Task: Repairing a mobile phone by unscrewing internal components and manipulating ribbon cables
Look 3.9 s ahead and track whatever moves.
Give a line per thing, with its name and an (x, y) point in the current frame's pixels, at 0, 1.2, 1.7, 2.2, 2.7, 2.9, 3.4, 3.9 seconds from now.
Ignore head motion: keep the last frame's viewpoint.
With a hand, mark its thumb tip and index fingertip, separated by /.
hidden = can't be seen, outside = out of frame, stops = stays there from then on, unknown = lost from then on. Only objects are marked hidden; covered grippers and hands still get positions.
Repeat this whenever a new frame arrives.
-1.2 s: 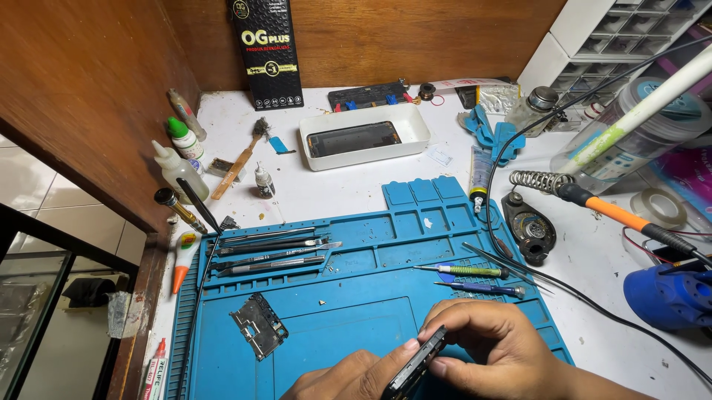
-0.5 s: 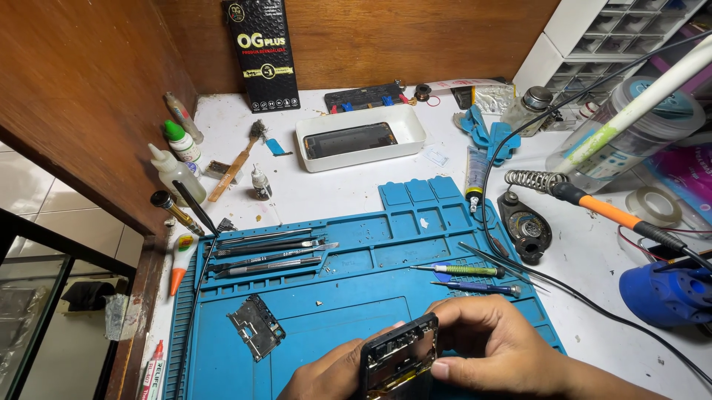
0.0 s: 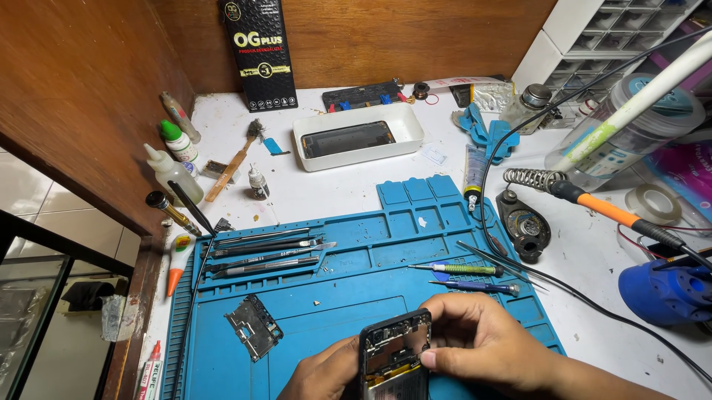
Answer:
opened black smartphone: (395, 370) (394, 369) (377, 359) (384, 358) (385, 357) (385, 357) (383, 356) (389, 357)
left hand: (403, 391)/(403, 329) (402, 392)/(402, 331) (384, 378)/(385, 306) outside/(372, 292) outside/(373, 296) outside/(372, 296) outside/(370, 297) outside/(378, 301)
right hand: (422, 357)/(420, 346) (420, 351)/(417, 344) (397, 356)/(385, 319) (396, 357)/(386, 330) (396, 357)/(388, 332) (395, 358)/(387, 334) (396, 358)/(383, 333) (399, 346)/(393, 336)

